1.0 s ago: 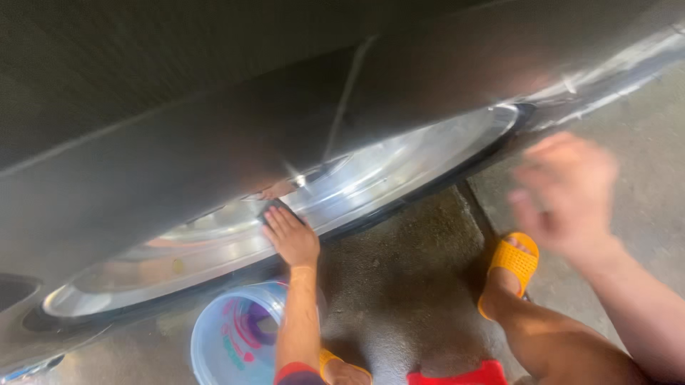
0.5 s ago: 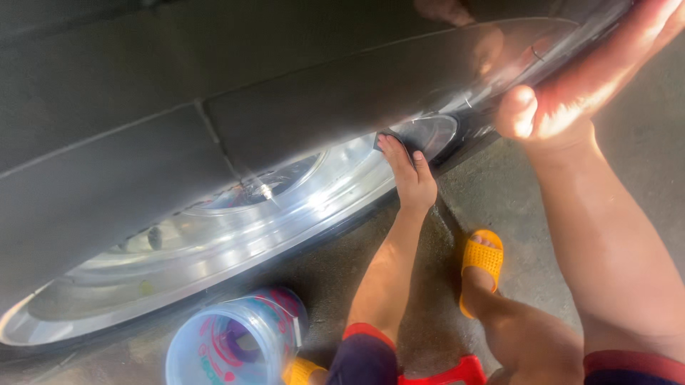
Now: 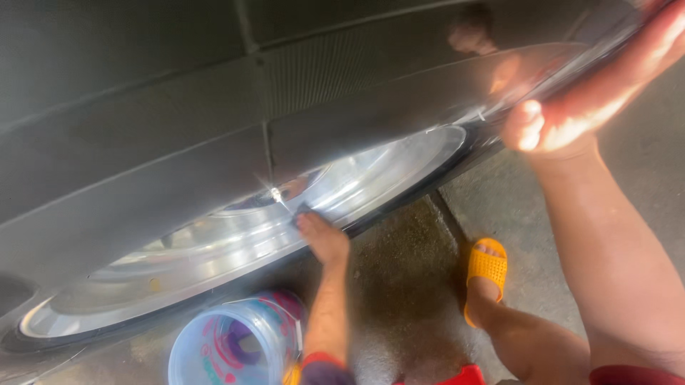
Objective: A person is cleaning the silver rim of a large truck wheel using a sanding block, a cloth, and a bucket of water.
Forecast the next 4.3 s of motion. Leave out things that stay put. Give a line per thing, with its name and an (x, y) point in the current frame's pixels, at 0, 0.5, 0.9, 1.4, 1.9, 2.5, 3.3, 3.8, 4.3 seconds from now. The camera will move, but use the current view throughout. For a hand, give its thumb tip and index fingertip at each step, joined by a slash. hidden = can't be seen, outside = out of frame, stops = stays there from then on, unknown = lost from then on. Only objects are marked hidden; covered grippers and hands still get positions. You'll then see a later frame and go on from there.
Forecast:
dark gray sanding pad: (303, 217) (289, 232) (382, 180) (326, 202) (299, 220) (395, 160) (423, 144) (402, 169) (338, 216)
left hand: (331, 233)/(317, 215) (306, 255)/(299, 229) (391, 195)/(378, 175) (349, 218)/(330, 206) (310, 239)/(311, 216) (411, 186)/(402, 160) (439, 177)/(426, 148) (420, 192)/(404, 171) (362, 228)/(351, 207)
right hand: (524, 111)/(676, 23) (517, 125)/(670, 20) (507, 125)/(661, 28) (505, 122)/(653, 30) (509, 116)/(649, 33) (522, 103)/(624, 46) (511, 109)/(657, 16) (513, 113)/(665, 18) (519, 114)/(679, 10)

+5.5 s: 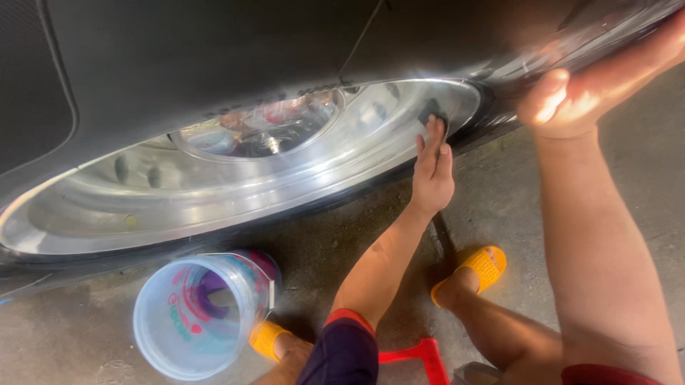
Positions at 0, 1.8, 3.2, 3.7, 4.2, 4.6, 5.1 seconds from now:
dark gray sanding pad: (433, 118) (386, 154) (379, 163) (287, 213) (430, 138) (395, 192) (331, 290)
left hand: (441, 153)/(435, 127) (395, 179)/(388, 158) (377, 193)/(387, 170) (311, 220)/(290, 209) (437, 154)/(418, 142) (390, 123)/(392, 126) (297, 308)/(313, 286)

